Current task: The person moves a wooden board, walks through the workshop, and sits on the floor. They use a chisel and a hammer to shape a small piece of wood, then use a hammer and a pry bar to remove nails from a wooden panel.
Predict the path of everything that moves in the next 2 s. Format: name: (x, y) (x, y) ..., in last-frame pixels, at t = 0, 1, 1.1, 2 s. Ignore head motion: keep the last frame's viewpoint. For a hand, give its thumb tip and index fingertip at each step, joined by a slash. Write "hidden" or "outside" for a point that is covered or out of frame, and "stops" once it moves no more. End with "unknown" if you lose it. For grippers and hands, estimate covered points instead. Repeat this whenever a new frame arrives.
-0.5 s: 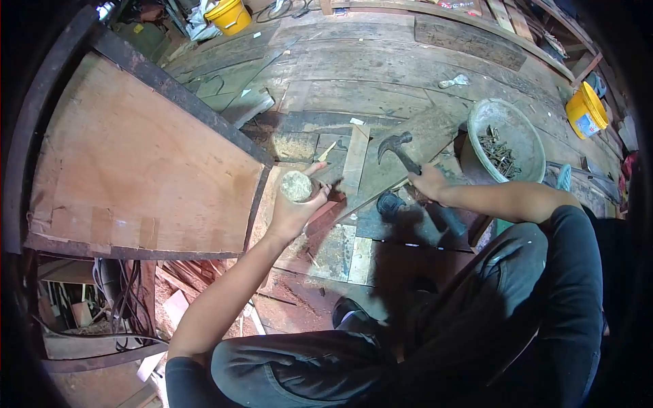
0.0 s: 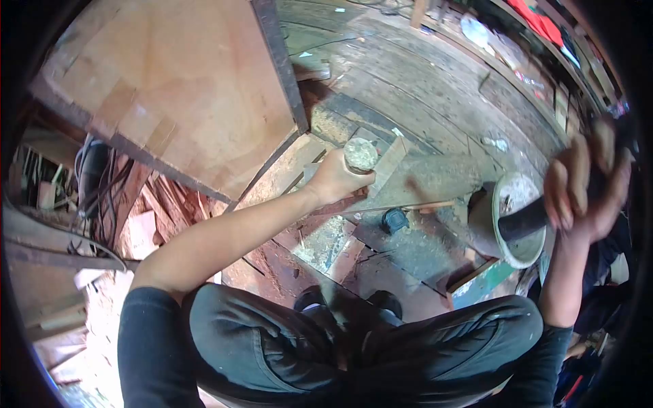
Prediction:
claw hammer with black handle: (592, 178) (393, 174) (396, 177) (413, 181)
left hand: (371, 177)/(377, 156) (370, 176)/(364, 170) (369, 178)/(366, 166) (369, 178)/(368, 172)
right hand: (609, 147)/(582, 161) (417, 193)/(417, 217) (409, 193)/(406, 219) (425, 191)/(433, 220)

